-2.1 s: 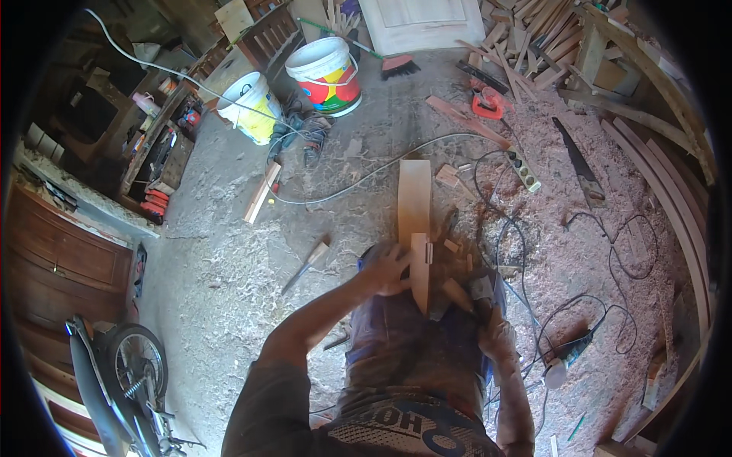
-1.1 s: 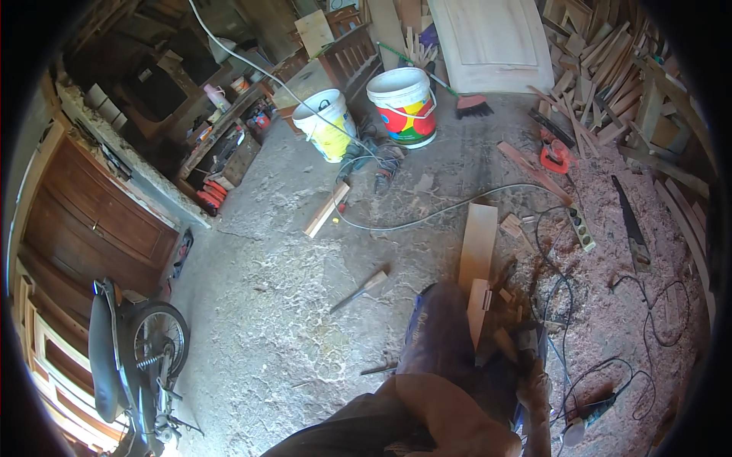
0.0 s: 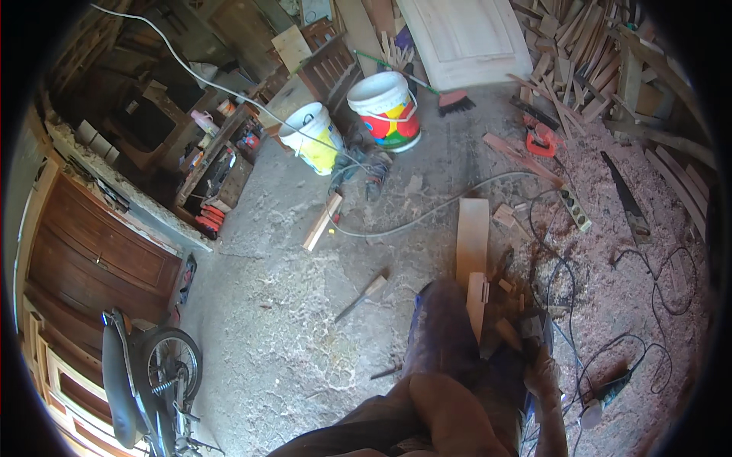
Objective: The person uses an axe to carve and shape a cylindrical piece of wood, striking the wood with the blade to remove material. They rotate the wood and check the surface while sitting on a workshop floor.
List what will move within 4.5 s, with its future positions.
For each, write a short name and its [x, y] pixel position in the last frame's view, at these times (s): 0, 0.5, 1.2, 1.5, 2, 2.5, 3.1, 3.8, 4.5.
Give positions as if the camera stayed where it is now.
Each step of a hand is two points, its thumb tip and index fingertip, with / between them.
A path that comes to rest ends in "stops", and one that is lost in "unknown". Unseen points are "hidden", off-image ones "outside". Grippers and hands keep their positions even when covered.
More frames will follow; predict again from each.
left hand: outside/[302, 456] outside [345, 448]/[363, 372] [476, 251]/[520, 207] [508, 253]/[539, 209] [570, 262]/[565, 228] outside/[517, 377] [312, 424]/[385, 298] outside

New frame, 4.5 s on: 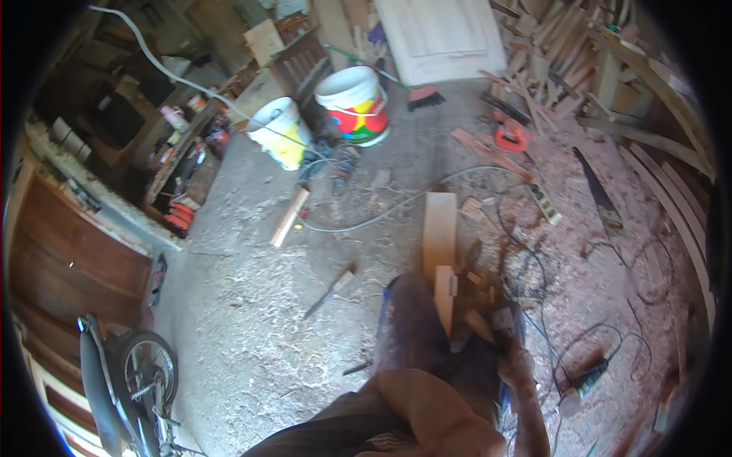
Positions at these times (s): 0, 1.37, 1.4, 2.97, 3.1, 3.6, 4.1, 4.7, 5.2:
axe with steel head and wooden handle: [504, 328] [501, 329] [502, 328] hidden hidden [508, 339] [499, 341] [508, 338] [510, 344]
short notched wooden workpiece: [444, 298] [444, 298] [444, 298] [444, 298] [444, 298] [442, 306] [421, 320] [429, 315] [442, 309]
left hand: outside [514, 403]/outside [508, 417]/outside [513, 263]/[564, 281] [489, 254]/[532, 263] [457, 326]/[428, 302] [419, 322]/[398, 302] [440, 331]/[408, 301] [446, 319]/[422, 301]

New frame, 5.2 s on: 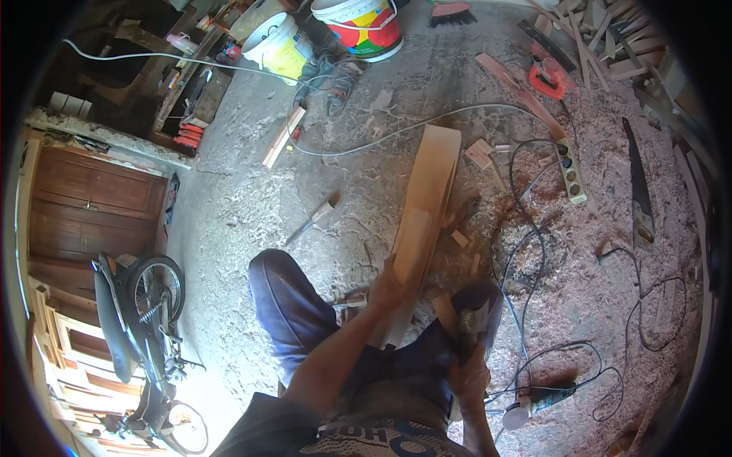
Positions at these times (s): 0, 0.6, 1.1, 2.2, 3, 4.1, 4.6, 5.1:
axe with steel head and wooden handle: [470, 331] [476, 322] [465, 274] [407, 235] [441, 307] [403, 252] [391, 228] [404, 224]
chisel with thick cylindrical wooden handle: [446, 314] [452, 301] [433, 236] [347, 204] [377, 187] [398, 211] [405, 213] [409, 215]
short notched wooden workpiece: [406, 268] [405, 259] [383, 279] stops
left hand: [411, 278]/[391, 251] [416, 273]/[398, 256] [396, 241]/[393, 226] [350, 223]/[362, 197] [396, 195]/[384, 182] [412, 227]/[411, 213] [421, 230]/[420, 214] [421, 234]/[422, 216]
right hand: [456, 357]/[475, 345] [460, 342]/[475, 336] [434, 295]/[447, 290] [387, 267]/[403, 251] [407, 333]/[429, 317] [391, 287]/[416, 257] [403, 268]/[406, 238] [416, 261]/[418, 237]

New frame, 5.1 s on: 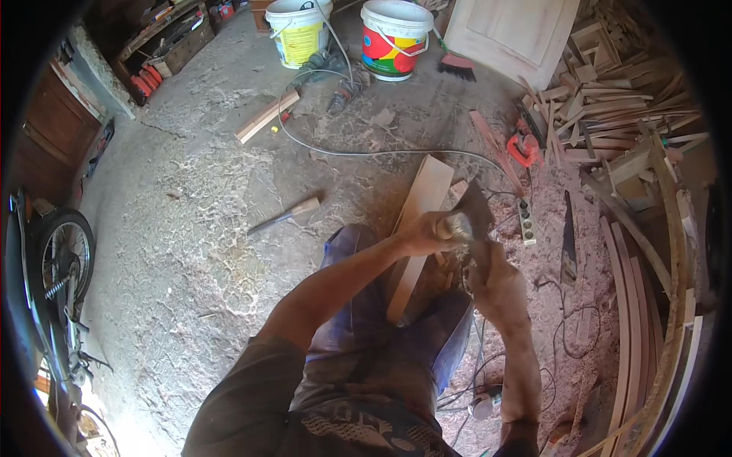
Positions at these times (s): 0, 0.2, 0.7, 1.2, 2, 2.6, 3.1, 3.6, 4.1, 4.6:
axe with steel head and wooden handle: [475, 234] [502, 222] [460, 231] [478, 223] [502, 251] [461, 192] [453, 212] [463, 222] [481, 234] [495, 218]
chisel with thick cylindrical wooden handle: [444, 228] [442, 225] [438, 230] [428, 221] [416, 218] [428, 202] [432, 215] [439, 225] [436, 216] [438, 218]
left hand: [453, 246]/[454, 232] [450, 244]/[450, 232] [447, 244]/[451, 233] [444, 238]/[442, 230] [431, 229]/[423, 223] [443, 219]/[441, 206] [452, 220]/[452, 206] [448, 234]/[449, 216] [447, 226]/[441, 220] [452, 229]/[444, 221]
right hand: [479, 264]/[488, 245] [483, 256]/[497, 235] [467, 270]/[477, 246] [476, 258]/[489, 237] [473, 275]/[486, 267] [468, 239]/[478, 217] [469, 245]/[475, 225] [465, 257]/[478, 242] [463, 264]/[476, 247] [477, 250]/[492, 231]

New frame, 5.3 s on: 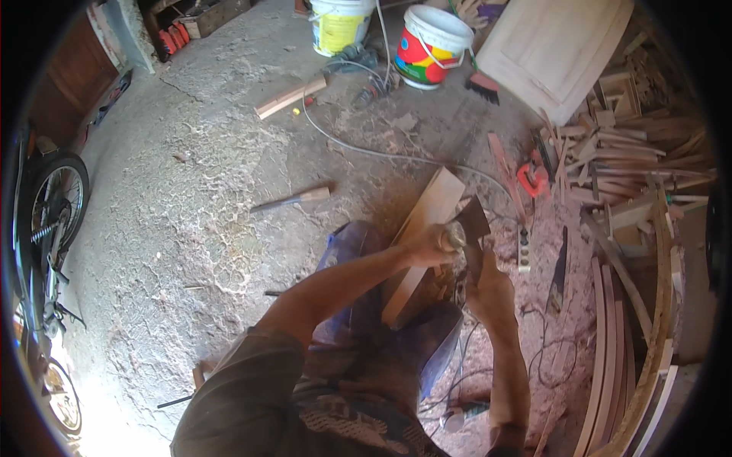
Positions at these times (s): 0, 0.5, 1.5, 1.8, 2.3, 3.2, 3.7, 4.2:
axe with steel head and wooden handle: [471, 238] [486, 240] [502, 261] [473, 304] [453, 324] [454, 318] [459, 270] [452, 317]
chisel with thick cylindrical wooden handle: [445, 240] [447, 240] [471, 216] [456, 277] [435, 304] [438, 295] [439, 229] [423, 233]
short notched wooden workpiece: [404, 291] [404, 291] [404, 291] [405, 277] [399, 282] [393, 278] [402, 297] [402, 297]
left hand: [458, 256]/[459, 246] [458, 252]/[453, 244] [495, 235]/[490, 228] [416, 247]/[412, 241] [417, 289]/[397, 256] [401, 301]/[392, 256] [448, 248]/[453, 237] [438, 249]/[432, 241]
right hand: [475, 272]/[487, 256] [487, 273]/[499, 261] [477, 274]/[489, 269] [456, 316]/[466, 315] [440, 338]/[448, 334] [442, 333]/[452, 331] [441, 286]/[457, 280] [425, 326]/[433, 327]

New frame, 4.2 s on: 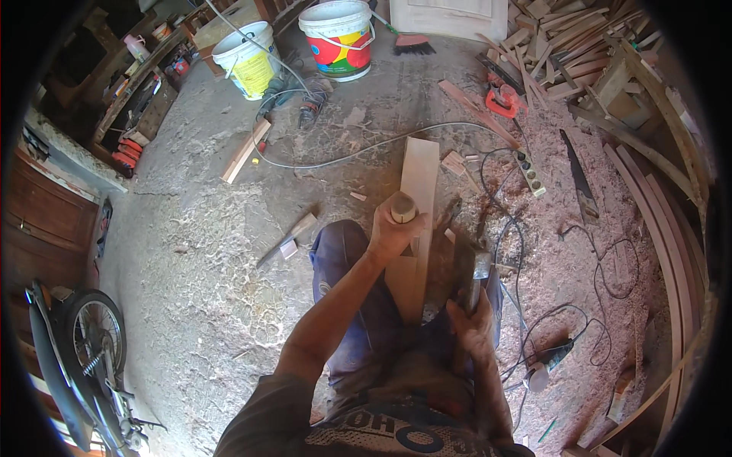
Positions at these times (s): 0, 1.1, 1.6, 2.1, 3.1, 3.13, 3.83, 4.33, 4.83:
axe with steel head and wooden handle: [475, 280] [457, 234] [479, 253] [661, 223] [492, 248] [492, 248] [450, 223] [489, 225] [491, 245]
chisel with thick cylindrical wooden handle: [401, 210] [419, 222] [398, 214] [433, 222] [414, 215] [416, 216] [421, 235] [426, 173] [412, 197]
left hand: [424, 218]/[414, 214] [435, 225]/[427, 221] [421, 219]/[413, 219] [443, 223]/[435, 221] [440, 221]/[431, 220] [440, 220]/[431, 219] [447, 228]/[439, 223] [444, 182]/[432, 163] [440, 204]/[427, 202]
right hand: [450, 301]/[460, 298] [461, 273]/[471, 249] [462, 293]/[473, 275] [527, 229]/[546, 199] [475, 287]/[487, 271] [474, 287]/[487, 270] [477, 272]/[478, 237] [473, 262]/[484, 253] [474, 288]/[483, 271]

